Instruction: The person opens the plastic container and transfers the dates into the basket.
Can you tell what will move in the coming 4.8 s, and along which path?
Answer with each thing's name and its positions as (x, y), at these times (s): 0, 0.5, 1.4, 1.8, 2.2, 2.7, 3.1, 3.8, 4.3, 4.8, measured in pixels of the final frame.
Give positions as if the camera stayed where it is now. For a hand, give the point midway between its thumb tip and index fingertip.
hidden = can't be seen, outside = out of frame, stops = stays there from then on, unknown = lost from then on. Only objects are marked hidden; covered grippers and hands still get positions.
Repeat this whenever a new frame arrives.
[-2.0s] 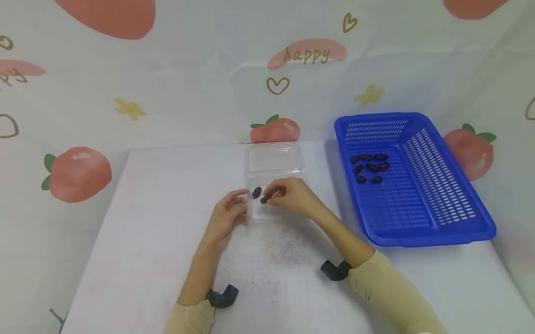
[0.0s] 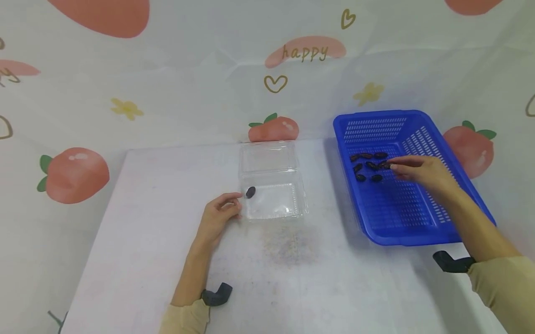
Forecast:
right hand: (392, 164) (393, 169) (392, 173) (398, 167) (394, 159) (370, 158) (346, 160) (287, 175) (264, 181) (255, 184)

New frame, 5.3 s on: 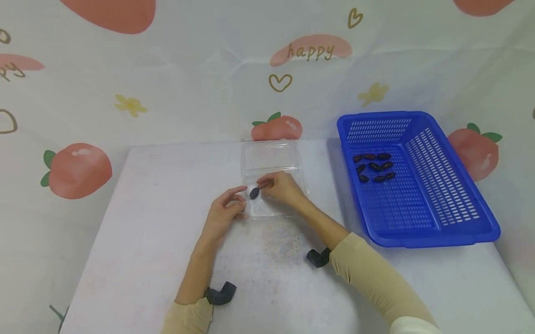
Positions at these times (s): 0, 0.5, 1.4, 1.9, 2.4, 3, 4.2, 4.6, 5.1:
dark brown date: (255, 193) (255, 199) (257, 193) (266, 185) (285, 182) (322, 171) (367, 174) (365, 184) (366, 187)
right hand: (258, 189) (254, 200) (257, 192) (265, 187) (284, 181) (324, 170) (372, 174) (367, 183) (369, 186)

